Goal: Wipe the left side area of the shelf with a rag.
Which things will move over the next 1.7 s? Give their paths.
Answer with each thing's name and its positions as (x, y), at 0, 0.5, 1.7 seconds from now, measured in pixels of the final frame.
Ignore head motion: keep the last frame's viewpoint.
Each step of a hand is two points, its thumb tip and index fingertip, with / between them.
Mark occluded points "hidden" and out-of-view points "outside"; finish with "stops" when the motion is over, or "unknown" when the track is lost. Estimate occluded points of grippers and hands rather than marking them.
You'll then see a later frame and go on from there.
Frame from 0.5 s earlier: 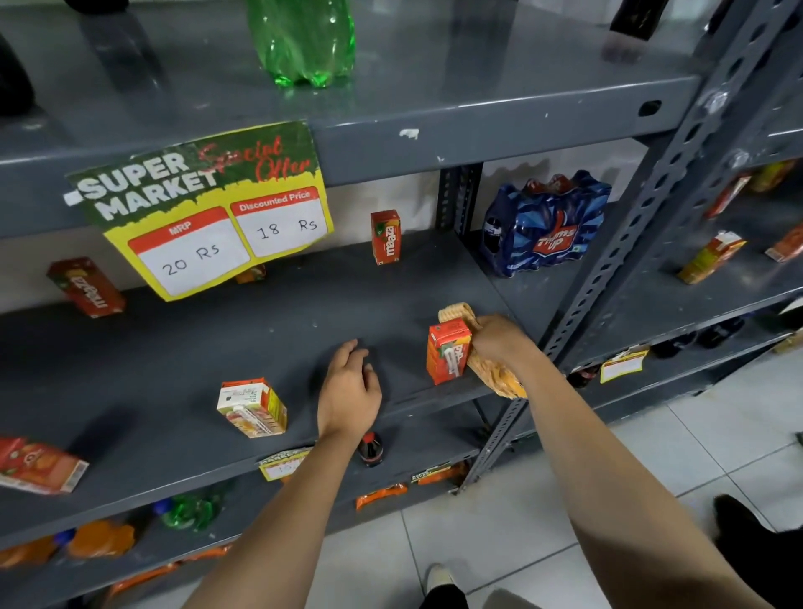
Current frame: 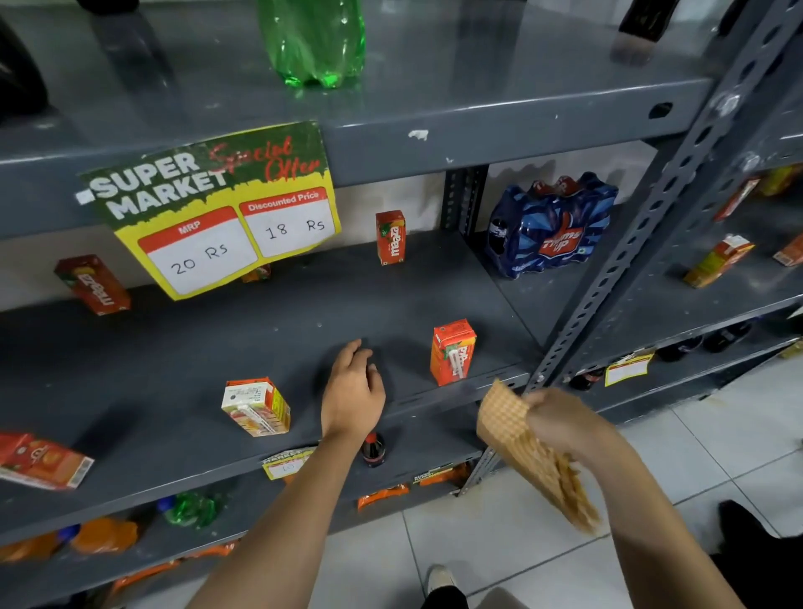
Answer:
orange checkered rag: (533, 452) (459, 246) outside
left hand: (369, 369)/(370, 355) (368, 368)/(367, 352) outside
right hand: (543, 423)/(520, 420) (485, 253)/(483, 248) outside

